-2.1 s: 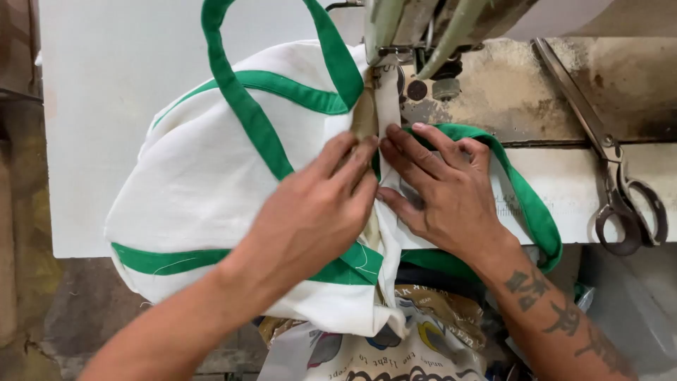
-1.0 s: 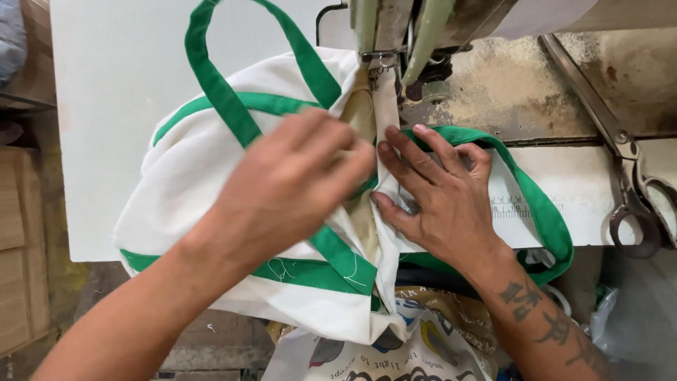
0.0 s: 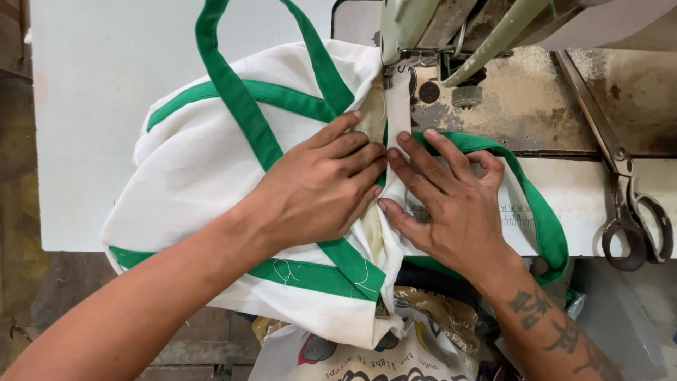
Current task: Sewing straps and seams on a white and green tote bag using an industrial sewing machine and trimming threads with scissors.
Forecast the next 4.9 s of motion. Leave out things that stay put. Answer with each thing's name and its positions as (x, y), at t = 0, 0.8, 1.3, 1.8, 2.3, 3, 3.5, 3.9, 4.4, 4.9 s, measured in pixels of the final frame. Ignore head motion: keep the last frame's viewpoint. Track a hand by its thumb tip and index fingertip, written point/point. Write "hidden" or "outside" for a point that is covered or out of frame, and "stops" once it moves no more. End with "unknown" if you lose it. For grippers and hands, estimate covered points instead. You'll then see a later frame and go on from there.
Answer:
left hand: (387, 186)/(387, 160) (376, 196)/(368, 182) (371, 182)/(368, 185) (381, 191)/(382, 166) (385, 192)/(380, 180) (384, 191)/(384, 186) (379, 198)/(368, 191) (383, 210)/(373, 187) (390, 206)/(386, 160) (390, 209)/(386, 157)
right hand: (382, 197)/(386, 152) (399, 145)/(388, 130) (405, 130)/(396, 117) (399, 127)/(408, 125) (396, 119)/(404, 119) (405, 190)/(437, 178) (386, 231)/(392, 217) (381, 244)/(385, 225) (389, 188)/(391, 151) (390, 184)/(389, 150)

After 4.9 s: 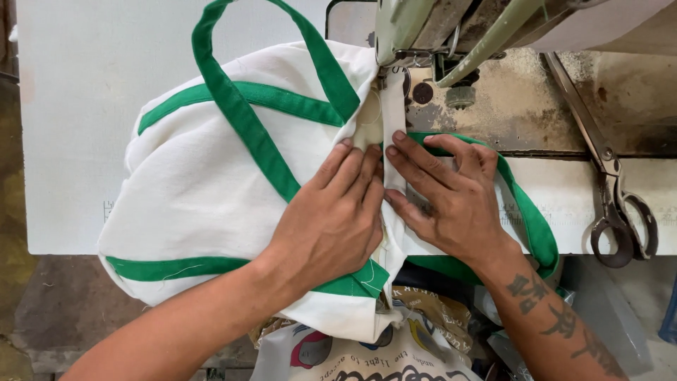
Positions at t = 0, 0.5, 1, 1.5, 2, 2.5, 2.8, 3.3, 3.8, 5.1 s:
white tote bag with green straps: (259, 190) (262, 190) (263, 189) (261, 191) (274, 192) (277, 195) (273, 198) (269, 194) (267, 203) (249, 179)
left hand: (387, 211)/(382, 159) (387, 221)/(387, 160) (385, 200)/(379, 159) (392, 196)/(371, 149) (331, 132)/(312, 139) (326, 123)/(320, 148) (368, 163)/(378, 164) (375, 151)/(371, 157) (371, 176)/(368, 177) (378, 163)/(360, 156)

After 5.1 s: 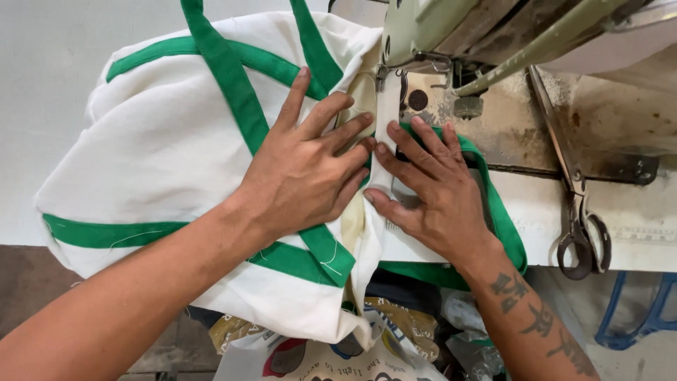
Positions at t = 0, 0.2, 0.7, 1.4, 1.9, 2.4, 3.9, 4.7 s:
white tote bag with green straps: (233, 169) (234, 159) (241, 139) (268, 165) (256, 163) (252, 165) (249, 166) (247, 156)
left hand: (372, 164)/(354, 156) (373, 150)/(359, 142) (364, 351)/(371, 223) (373, 176)/(358, 146) (361, 182)/(374, 147) (362, 180)/(374, 150) (360, 178)/(382, 142) (360, 158)/(381, 122)
right hand: (370, 191)/(375, 150) (373, 179)/(377, 137) (376, 162)/(383, 115) (379, 163)/(381, 120) (376, 164)/(384, 120) (374, 229)/(402, 226) (378, 174)/(381, 127) (383, 156)/(383, 111)

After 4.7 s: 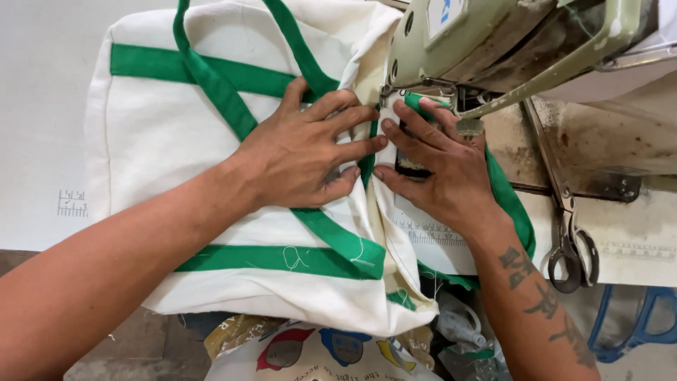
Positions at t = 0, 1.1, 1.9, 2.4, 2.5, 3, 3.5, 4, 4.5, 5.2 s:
white tote bag with green straps: (252, 164) (270, 190) (278, 218) (279, 225) (280, 212) (269, 200) (275, 216) (256, 206) (275, 210) (259, 202)
left hand: (361, 169)/(382, 135) (336, 309)/(326, 299) (336, 321)/(322, 312) (311, 377)/(293, 371) outside (273, 234)/(281, 150) outside (35, 237)/(124, 228) (357, 251)/(367, 230) (348, 274)/(370, 235)
right hand: (382, 167)/(384, 125) (530, 283)/(542, 261) (389, 276)/(387, 257) (364, 318)/(344, 307) (369, 331)/(352, 322) (403, 300)/(389, 295) (386, 287)/(373, 282) (368, 284)/(361, 279) (373, 284)/(388, 284) (369, 296)/(379, 295)

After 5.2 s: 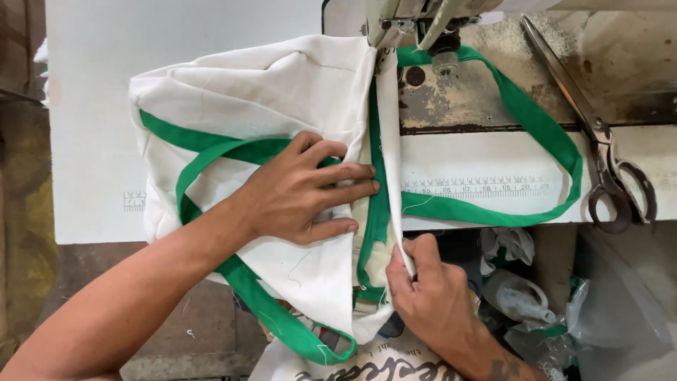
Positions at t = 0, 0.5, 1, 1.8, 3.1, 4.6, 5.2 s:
white tote bag with green straps: (277, 175) (277, 172) (278, 143) (279, 161) (274, 164) (264, 153) (268, 154)
right hand: (395, 256)/(405, 254) (392, 251)/(399, 232) (374, 180)/(378, 121) (409, 175)/(413, 123) (406, 254)/(424, 269) (387, 260)/(398, 259) (383, 184)/(384, 119)

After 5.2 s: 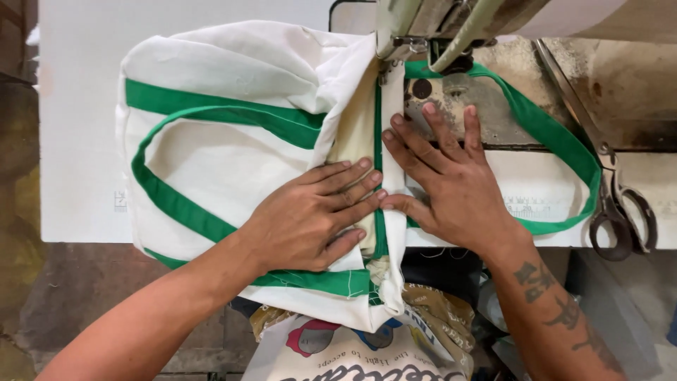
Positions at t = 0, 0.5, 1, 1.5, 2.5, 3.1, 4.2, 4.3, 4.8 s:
white tote bag with green straps: (264, 164) (267, 137) (261, 140) (257, 135) (288, 179) (280, 172) (270, 156) (272, 158) (268, 164)
left hand: (365, 234)/(387, 193) (372, 91)/(359, 69) (365, 172)/(380, 135) (362, 153)/(378, 116) (396, 331)/(388, 286) (351, 236)/(382, 217) (361, 217)/(384, 188) (361, 214)/(386, 183) (353, 208)/(379, 180)
right hand: (381, 198)/(385, 133) (400, 195)/(384, 140) (383, 200)/(382, 137) (384, 178)/(380, 118) (404, 247)/(431, 244) (401, 258)/(410, 273) (382, 268)/(380, 270) (380, 277)/(378, 275) (377, 203)/(390, 144)

